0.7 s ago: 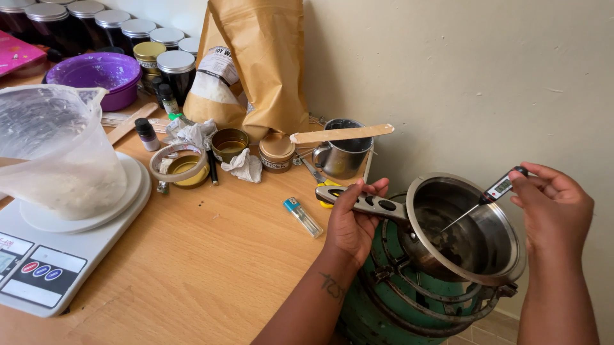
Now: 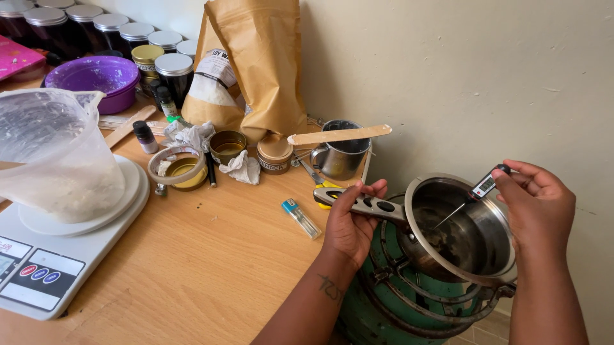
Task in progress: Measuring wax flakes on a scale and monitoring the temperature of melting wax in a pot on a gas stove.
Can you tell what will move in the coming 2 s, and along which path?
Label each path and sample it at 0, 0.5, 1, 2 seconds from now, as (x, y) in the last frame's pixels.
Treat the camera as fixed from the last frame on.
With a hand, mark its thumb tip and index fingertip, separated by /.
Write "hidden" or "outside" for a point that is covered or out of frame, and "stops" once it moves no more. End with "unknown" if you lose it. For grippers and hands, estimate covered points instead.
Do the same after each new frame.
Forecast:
left hand: (359, 184)/(367, 190) (374, 190)/(370, 185) stops

